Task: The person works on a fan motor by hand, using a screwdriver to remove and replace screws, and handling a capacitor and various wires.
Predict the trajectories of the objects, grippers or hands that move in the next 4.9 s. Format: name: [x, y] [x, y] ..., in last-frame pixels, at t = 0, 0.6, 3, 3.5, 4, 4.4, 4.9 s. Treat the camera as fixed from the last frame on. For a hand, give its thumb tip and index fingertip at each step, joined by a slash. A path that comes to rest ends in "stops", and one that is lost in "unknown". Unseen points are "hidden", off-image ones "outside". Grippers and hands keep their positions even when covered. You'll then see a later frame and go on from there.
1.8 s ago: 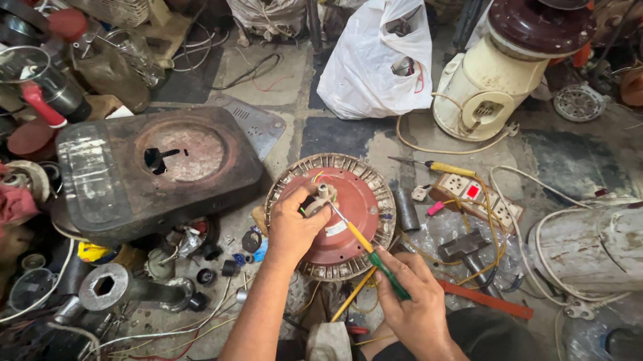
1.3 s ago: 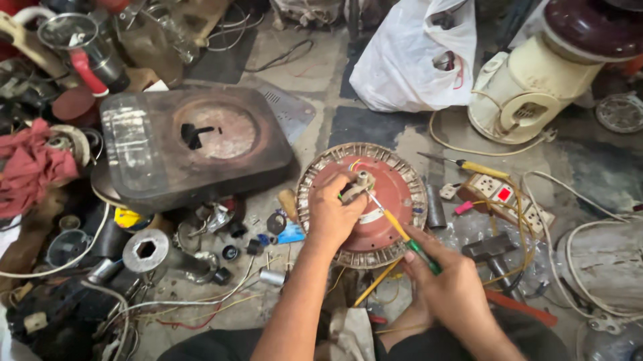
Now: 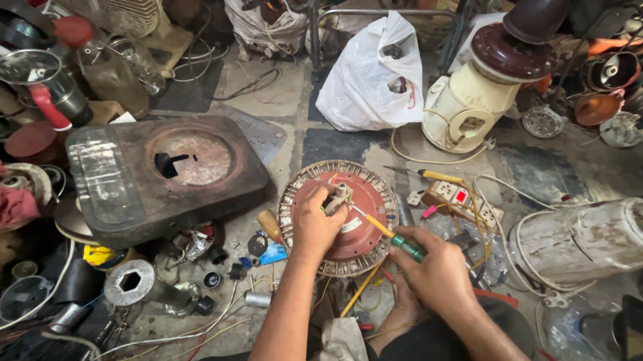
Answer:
green and yellow screwdriver: [394, 239] [386, 243] [403, 239] [401, 239] [399, 239] [398, 239] [390, 254]
small beige shaft clamp with wire connector: [338, 198] [338, 200] [351, 190] [344, 195] [337, 201] [332, 205] [354, 205]
left hand: [346, 206]/[337, 193] [345, 206]/[336, 192] [357, 201]/[349, 185] [377, 187]/[367, 162] [419, 179]/[410, 150] [340, 211]/[329, 204] [356, 213]/[345, 194]
right hand: [396, 253]/[400, 237] [387, 248]/[389, 247] [412, 242]/[398, 233] [502, 233]/[480, 225] unknown

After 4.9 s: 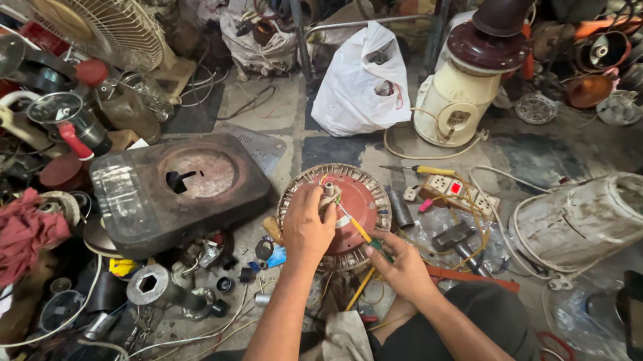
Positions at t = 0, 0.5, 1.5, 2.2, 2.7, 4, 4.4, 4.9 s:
green and yellow screwdriver: [370, 241] [373, 242] [381, 230] [377, 225] [378, 228] [422, 246] [426, 243] [425, 237]
white cylindrical capacitor with wires: [262, 299] [262, 299] [262, 299] [262, 299] [262, 299] hidden [258, 270] [215, 235]
left hand: [332, 205]/[321, 189] [334, 203]/[323, 190] [337, 205]/[327, 198] [333, 205]/[325, 198] [333, 208]/[328, 205] [254, 288]/[254, 285] [251, 279]/[249, 273] [186, 248]/[214, 245]
right hand: [368, 252]/[370, 233] [369, 252]/[372, 233] [384, 236]/[386, 224] [369, 225]/[374, 216] [370, 227]/[373, 217] [414, 230]/[413, 232] [416, 229]/[412, 225] [407, 229]/[404, 225]

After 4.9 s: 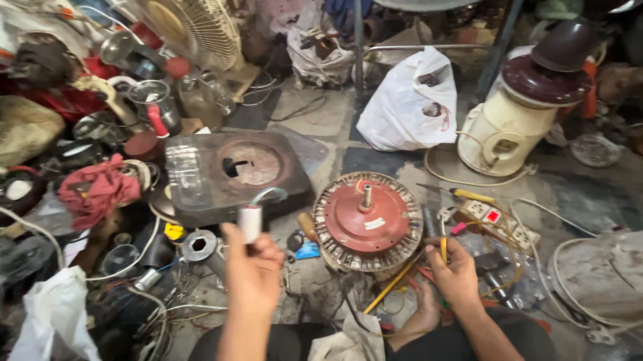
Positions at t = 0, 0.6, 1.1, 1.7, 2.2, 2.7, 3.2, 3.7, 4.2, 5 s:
green and yellow screwdriver: [444, 257] [360, 268] [358, 264] [434, 255] [435, 239] [434, 189] [409, 180] [407, 183] [401, 182] [401, 186]
round red fan motor: [367, 221] [367, 221] [367, 221] [367, 221] [367, 221] [355, 207] [352, 203] [351, 204] [352, 204] [358, 203]
white cylindrical capacitor with wires: [249, 223] [321, 214] [326, 215] [293, 232] [268, 294] stops
left hand: [225, 229]/[248, 231] [316, 219]/[334, 211] [323, 219]/[341, 208] [280, 227]/[283, 231] [286, 253]/[276, 240] [373, 202]/[345, 179] [370, 203]/[345, 178] [369, 202]/[344, 179] [369, 201]/[348, 181] [369, 198]/[349, 177]
right hand: [426, 247]/[424, 243] [356, 276]/[342, 238] [357, 270]/[339, 233] [421, 234]/[418, 224] [440, 258]/[444, 240] [464, 149]/[458, 157] [441, 147]/[423, 154] [442, 157]/[415, 173] [423, 149]/[413, 169] [408, 157]/[408, 178]

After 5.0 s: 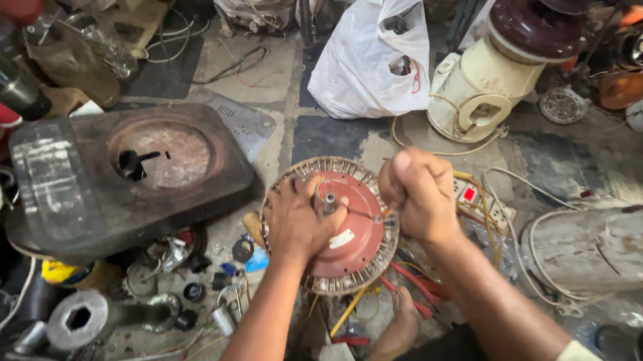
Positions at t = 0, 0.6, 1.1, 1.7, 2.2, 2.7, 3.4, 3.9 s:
green and yellow screwdriver: [394, 208] [415, 183] [403, 201] [394, 212] [388, 211] [387, 212] [394, 203] [381, 229]
left hand: [344, 206]/[315, 175] [343, 208]/[320, 175] [342, 207]/[322, 177] [346, 207]/[327, 175] [346, 207]/[326, 174] [344, 205]/[323, 174] [344, 204]/[325, 170] [360, 252]/[351, 252]
right hand: [404, 164]/[402, 193] [398, 164]/[395, 199] [427, 155]/[422, 182] [399, 162]/[393, 196] [411, 159]/[404, 195] [409, 173]/[405, 201] [410, 158]/[379, 183] [386, 180]/[365, 193]

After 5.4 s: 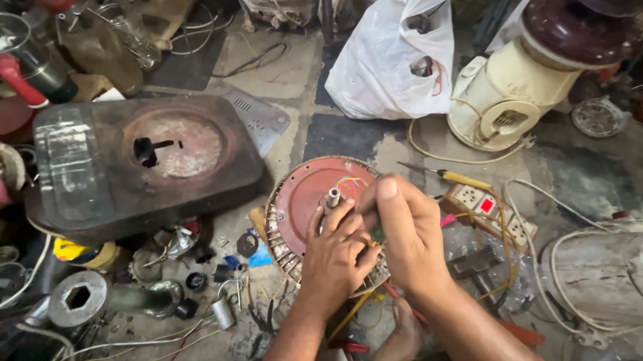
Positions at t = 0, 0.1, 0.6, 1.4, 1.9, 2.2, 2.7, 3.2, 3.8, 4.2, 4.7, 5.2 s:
green and yellow screwdriver: [377, 234] [376, 237] [389, 226] [384, 241] [373, 234] [370, 236] [379, 222] [447, 199] [404, 200] [387, 205] [390, 212] [389, 214]
left hand: [376, 250]/[366, 240] [376, 250]/[367, 236] [372, 249]/[364, 239] [369, 255]/[361, 231] [373, 256]/[367, 225] [375, 255]/[366, 238] [375, 255]/[366, 237] [359, 269]/[352, 259] [276, 251]/[265, 253] [270, 227]/[259, 212] stops
right hand: [392, 187]/[367, 216] [390, 189]/[371, 224] [398, 179]/[372, 229] [385, 195]/[358, 228] [383, 198]/[369, 221] [385, 191]/[365, 217] [405, 195]/[368, 201] [534, 137]/[468, 156] [473, 141]/[427, 150] [457, 140]/[410, 157] [477, 149]/[415, 177] [482, 149]/[418, 183]

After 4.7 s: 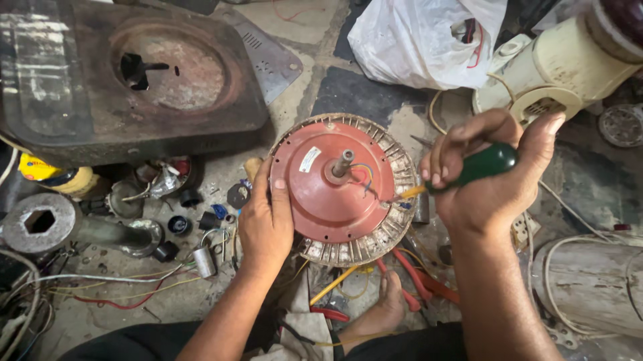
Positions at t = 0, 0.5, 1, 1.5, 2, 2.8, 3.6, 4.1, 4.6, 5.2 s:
green and yellow screwdriver: [430, 187] [429, 188] [426, 195] [429, 214] [408, 210] [400, 201] [408, 213] [420, 211] [403, 199] [422, 202]
left hand: [279, 181]/[272, 156] [278, 180]/[271, 156] [277, 164]/[274, 142] [402, 224]/[390, 205] [395, 217]/[386, 210] [386, 214]/[385, 200] [390, 218]/[390, 195] [392, 216]/[387, 200] [390, 212]/[382, 195] [393, 214]/[382, 204]
right hand: [568, 131]/[473, 151] [576, 132]/[476, 160] [522, 142]/[466, 145] [497, 161]/[463, 193] [453, 168]/[434, 206] [437, 164]/[411, 182] [457, 182]/[395, 201] [456, 165]/[405, 194] [448, 165]/[399, 186] [453, 164]/[405, 183]

